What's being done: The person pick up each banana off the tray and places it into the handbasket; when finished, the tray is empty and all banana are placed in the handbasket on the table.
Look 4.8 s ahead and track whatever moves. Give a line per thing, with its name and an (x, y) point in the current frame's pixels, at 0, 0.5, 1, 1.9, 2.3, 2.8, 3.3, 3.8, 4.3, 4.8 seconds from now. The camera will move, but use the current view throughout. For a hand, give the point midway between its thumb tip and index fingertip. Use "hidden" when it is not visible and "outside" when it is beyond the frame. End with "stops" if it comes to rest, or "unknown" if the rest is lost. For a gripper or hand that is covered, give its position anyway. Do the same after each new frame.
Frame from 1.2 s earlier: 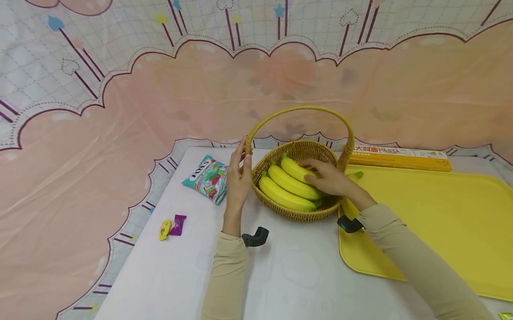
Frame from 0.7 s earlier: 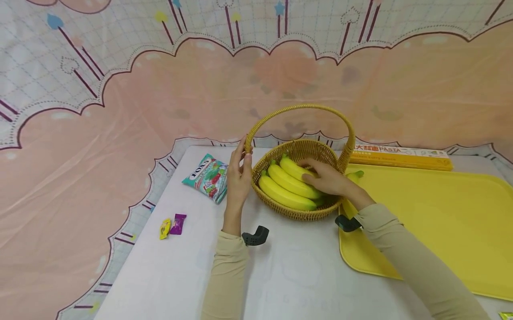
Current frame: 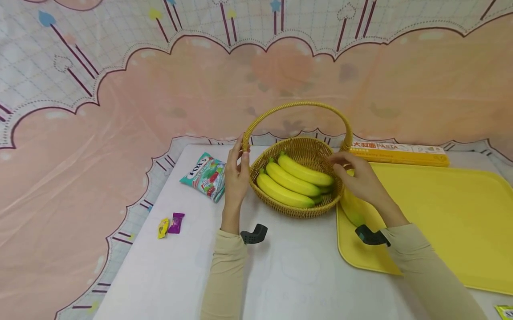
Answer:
yellow banana with green tips: (347, 198) (347, 198) (350, 198) (369, 195) (368, 184) (347, 168) (320, 154) (311, 156) stops
right hand: (325, 163) (344, 178) (344, 183) (364, 180) (363, 171) (347, 162) (313, 143) (301, 145) (301, 150) (304, 148)

